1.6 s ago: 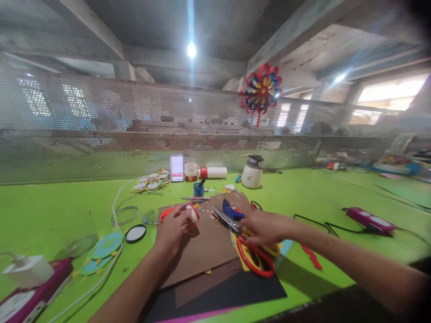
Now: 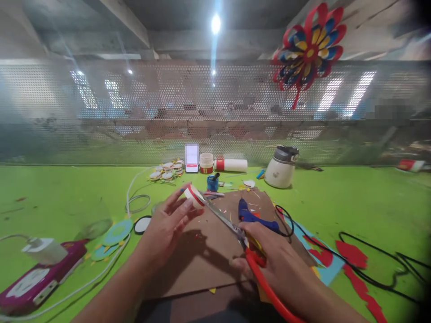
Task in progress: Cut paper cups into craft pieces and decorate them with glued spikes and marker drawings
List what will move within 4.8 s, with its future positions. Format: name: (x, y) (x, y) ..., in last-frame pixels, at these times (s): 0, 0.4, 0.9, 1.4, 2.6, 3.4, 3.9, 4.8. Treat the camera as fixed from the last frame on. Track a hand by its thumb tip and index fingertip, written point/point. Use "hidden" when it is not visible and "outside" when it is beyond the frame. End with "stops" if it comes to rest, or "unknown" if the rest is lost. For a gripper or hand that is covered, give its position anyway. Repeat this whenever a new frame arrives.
red and yellow handled scissors: (243, 240) (241, 246) (242, 247) (242, 247) (244, 250) stops
paper cup base with red edge: (195, 196) (195, 199) (194, 200) (196, 201) stops
left hand: (193, 199)/(191, 185) (198, 204)/(193, 188) (197, 205)/(192, 192) (202, 207)/(195, 193) (197, 201)/(192, 200) stops
right hand: (235, 258)/(234, 233) (228, 268)/(232, 240) (229, 264)/(229, 238) (229, 264)/(230, 242) (232, 259)/(228, 250) (233, 258)/(231, 256) (233, 264)/(226, 254) (233, 266)/(229, 252)

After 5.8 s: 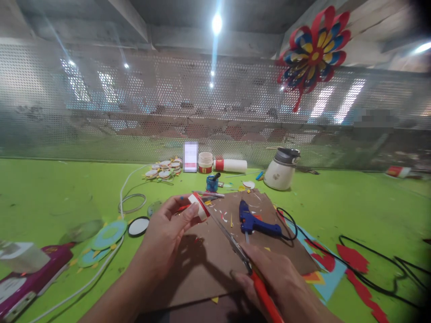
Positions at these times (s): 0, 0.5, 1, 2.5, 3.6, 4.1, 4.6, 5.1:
right hand: (240, 274)/(234, 259) (240, 275)/(234, 260) (239, 275)/(230, 249) (243, 272)/(235, 250) (242, 273)/(235, 253) stops

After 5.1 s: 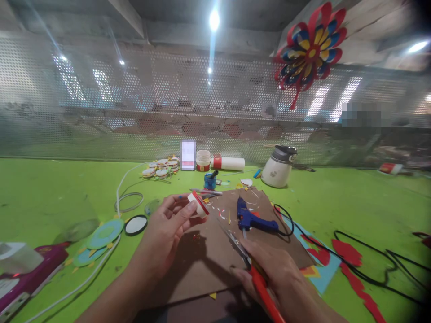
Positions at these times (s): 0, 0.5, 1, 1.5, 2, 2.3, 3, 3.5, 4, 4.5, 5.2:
right hand: (238, 271)/(233, 250) (237, 269)/(232, 251) (238, 270)/(233, 255) (238, 268)/(235, 259) (238, 271)/(234, 255) (239, 270)/(233, 252) (237, 268)/(234, 256) (239, 271)/(234, 257) (237, 270)/(234, 256) (236, 273)/(236, 260) (235, 271)/(231, 252)

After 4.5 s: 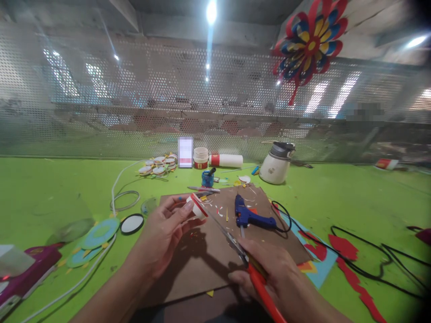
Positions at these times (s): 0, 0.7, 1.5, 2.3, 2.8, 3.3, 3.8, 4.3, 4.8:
right hand: (233, 271)/(234, 257) (233, 268)/(229, 250) (231, 270)/(232, 261) (234, 266)/(231, 255) (233, 271)/(229, 244) (233, 271)/(231, 255) (238, 265)/(225, 265) (235, 267)/(236, 276) (233, 269)/(236, 276)

